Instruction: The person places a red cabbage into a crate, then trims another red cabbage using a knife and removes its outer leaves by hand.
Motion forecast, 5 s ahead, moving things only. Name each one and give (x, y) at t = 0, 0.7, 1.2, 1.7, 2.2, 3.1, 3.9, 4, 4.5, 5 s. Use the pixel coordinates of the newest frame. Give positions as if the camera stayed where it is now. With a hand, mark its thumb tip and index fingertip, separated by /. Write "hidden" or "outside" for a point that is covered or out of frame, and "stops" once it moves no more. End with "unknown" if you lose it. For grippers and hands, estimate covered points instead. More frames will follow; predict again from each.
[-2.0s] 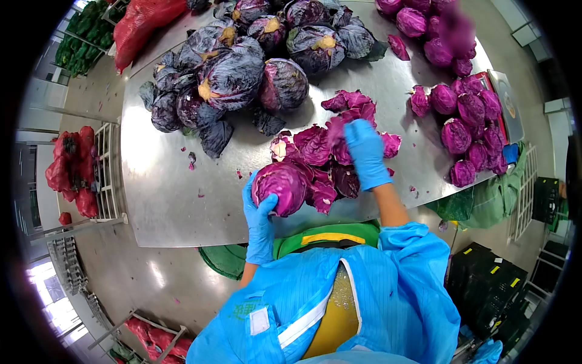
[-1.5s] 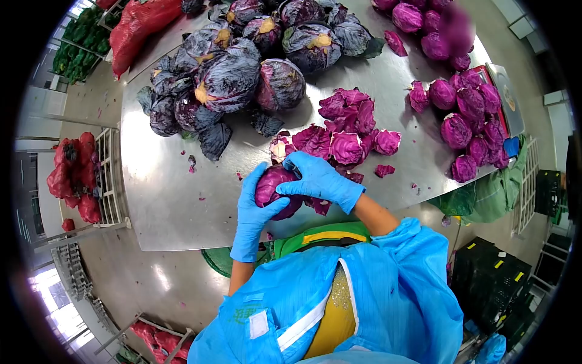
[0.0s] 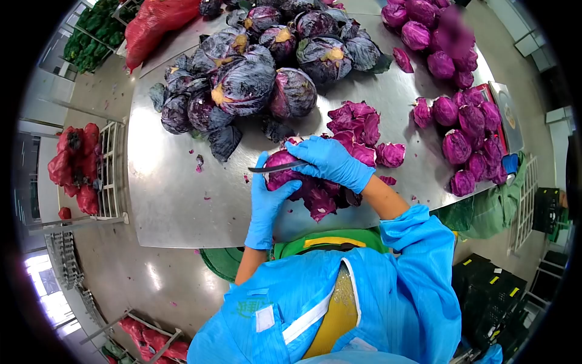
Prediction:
red cabbage: (283, 173) (283, 182) (280, 178) (283, 187) (282, 187) (288, 188) (290, 185) (290, 185) (295, 182) (284, 196)
knife with curved blade: (280, 167) (279, 176) (278, 181) (294, 177) (308, 172) (306, 184) (293, 180) (293, 180) (302, 173) (328, 143)
left hand: (298, 185)/(267, 153) (292, 199)/(270, 156) (295, 199)/(262, 154) (293, 209)/(265, 169) (295, 213)/(262, 167) (305, 204)/(266, 167) (309, 201)/(265, 167) (308, 201)/(265, 168) (313, 195)/(267, 167) (295, 215)/(259, 177)
right hand: (295, 168)/(287, 144) (331, 138)/(334, 132) (295, 185)/(289, 160) (324, 129)/(328, 130) (308, 196)/(309, 180) (321, 206)/(323, 199) (310, 197)/(318, 194) (310, 195)/(317, 192) (317, 184)/(323, 182) (316, 175)/(332, 157)

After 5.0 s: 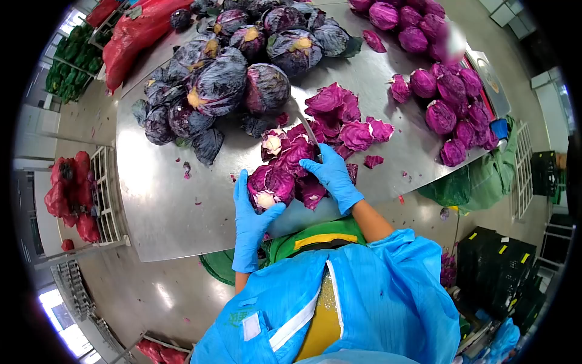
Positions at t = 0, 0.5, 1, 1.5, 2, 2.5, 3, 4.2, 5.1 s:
red cabbage: (270, 187) (256, 200) (270, 186) (274, 187) (280, 185) (283, 187) (280, 194) (271, 192) (273, 189)
knife with curved blade: (307, 129) (322, 118) (285, 152) (276, 162) (267, 172) (301, 147) (282, 150) (276, 185) (280, 163)
left hand: (283, 205)/(243, 173) (248, 216)/(243, 192) (256, 205)/(256, 167) (280, 210)/(252, 169) (300, 203)/(263, 160) (301, 208)/(260, 166) (296, 221)/(258, 166) (290, 204)/(247, 181) (291, 200)/(248, 183)
right hand: (300, 163)/(313, 143) (322, 146)/(326, 131) (291, 183)/(287, 158) (326, 123)/(332, 100) (283, 183)/(289, 171) (302, 179)/(309, 144) (282, 181)/(290, 160) (293, 198)/(302, 197) (308, 163)/(311, 164)

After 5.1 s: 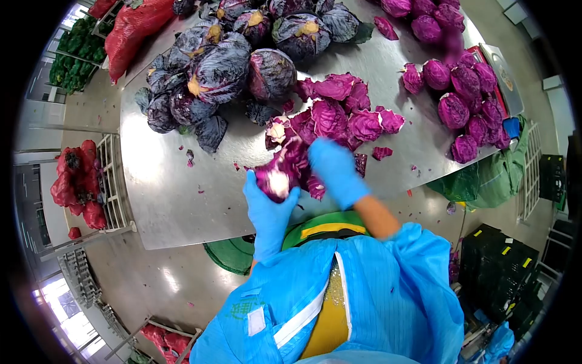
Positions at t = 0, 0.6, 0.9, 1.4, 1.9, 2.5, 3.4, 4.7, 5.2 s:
red cabbage: (276, 179) (270, 182) (272, 182) (281, 174) (280, 185) (279, 178) (263, 176) stops
knife with curved blade: (284, 153) (286, 138) (305, 103) (277, 151) (272, 149) (266, 146) (268, 143) (272, 136) (268, 139)
left hand: (294, 191)/(250, 173) (284, 192)/(248, 169) (286, 198)/(245, 166) (297, 189)/(259, 155) (292, 204)/(260, 171) (295, 189)/(265, 153) (241, 176)/(237, 170) (216, 192)/(218, 185) (252, 176)/(241, 169)
right hand: (313, 153)/(317, 154) (285, 178)/(289, 149) (310, 135)/(312, 122) (292, 183)/(293, 162) (341, 136)/(340, 128) (280, 167)/(272, 152) (266, 173)/(272, 151) (265, 164)/(278, 151) (262, 168)/(279, 150)

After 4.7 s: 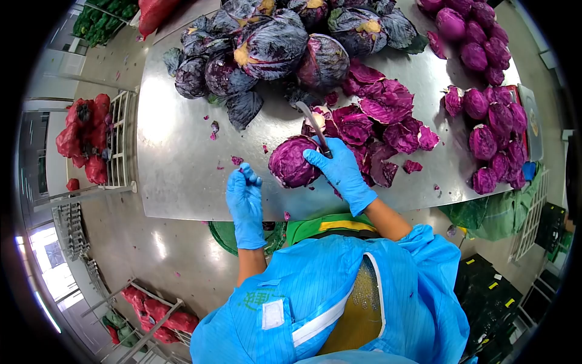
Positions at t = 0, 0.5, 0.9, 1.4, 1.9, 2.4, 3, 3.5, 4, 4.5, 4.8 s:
red cabbage: (294, 162) (296, 163) (291, 164) (296, 169) (289, 161) (291, 158) (296, 159) (298, 160) (306, 159) (285, 160) (295, 158)
knife with curved blade: (315, 126) (310, 129) (312, 127) (310, 144) (308, 150) (284, 165) (309, 132) (316, 133) (325, 130) (330, 131) (333, 131)
left hand: (242, 173)/(245, 165) (288, 164)/(277, 155) (259, 162)/(242, 153) (311, 187)/(274, 150) (308, 171)/(264, 152) (313, 171)/(269, 156) (318, 169)/(269, 156) (323, 174)/(271, 158) (327, 177)/(278, 155) (274, 167)/(272, 152) (282, 162)/(288, 151)
right hand: (304, 154)/(315, 143) (300, 158)/(317, 142) (302, 155)/(314, 143) (324, 146)/(326, 141) (295, 175)/(313, 141) (311, 167)/(307, 142) (302, 167)/(318, 133) (307, 162)/(319, 134) (324, 160)/(325, 140) (370, 153)/(364, 134) (345, 156)/(347, 133)

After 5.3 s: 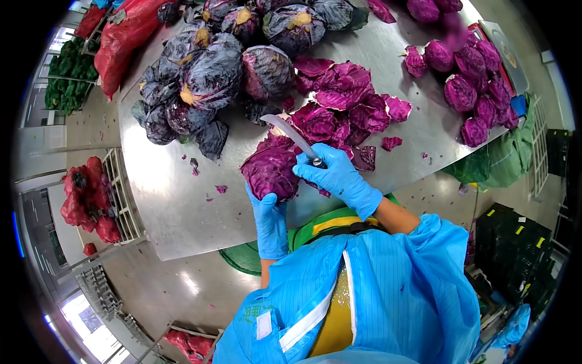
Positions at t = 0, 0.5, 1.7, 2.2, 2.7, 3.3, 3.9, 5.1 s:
red cabbage: (270, 172) (277, 172) (268, 185) (274, 179) (273, 188) (280, 184) (288, 180) (276, 190)
knife with curved blade: (294, 136) (285, 163) (261, 184) (267, 176) (274, 167) (300, 132) (280, 157) (323, 122)
left hand: (270, 193)/(259, 169) (284, 192)/(259, 167) (285, 202)/(250, 169) (285, 206)/(253, 165) (290, 202)/(250, 171) (301, 202)/(245, 168) (310, 193)/(256, 160) (297, 209)/(253, 181)
right hand: (296, 171)/(300, 164) (302, 172)/(305, 165) (288, 175)/(279, 161) (298, 168)/(297, 147) (288, 199)/(273, 164) (307, 149)/(311, 132) (292, 178)/(291, 161) (341, 137)/(337, 116)

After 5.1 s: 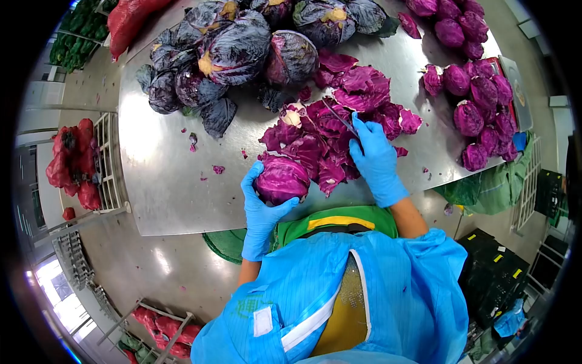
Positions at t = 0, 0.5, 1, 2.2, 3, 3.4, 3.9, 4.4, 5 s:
red cabbage: (281, 179) (287, 169) (284, 163) (289, 159) (277, 182) (280, 174) (285, 170) (280, 184) (272, 194)
knife with curved blade: (341, 119) (307, 130) (328, 143) (284, 150) (281, 155) (283, 154) (285, 151) (287, 149) (279, 156)
left hand: (299, 202)/(258, 166) (265, 167)/(256, 155) (304, 185)/(260, 145) (310, 178)/(265, 141) (287, 191)/(258, 160) (283, 188)/(255, 155) (299, 191)/(263, 151) (287, 205)/(257, 168) (263, 186)/(251, 179)
right hand: (355, 138)/(356, 116) (304, 157)/(297, 144) (329, 168)/(324, 161) (317, 158)/(321, 156) (293, 179)/(294, 164) (311, 160)/(322, 121) (308, 155)/(302, 134) (293, 172)/(289, 149) (275, 196)/(279, 161)

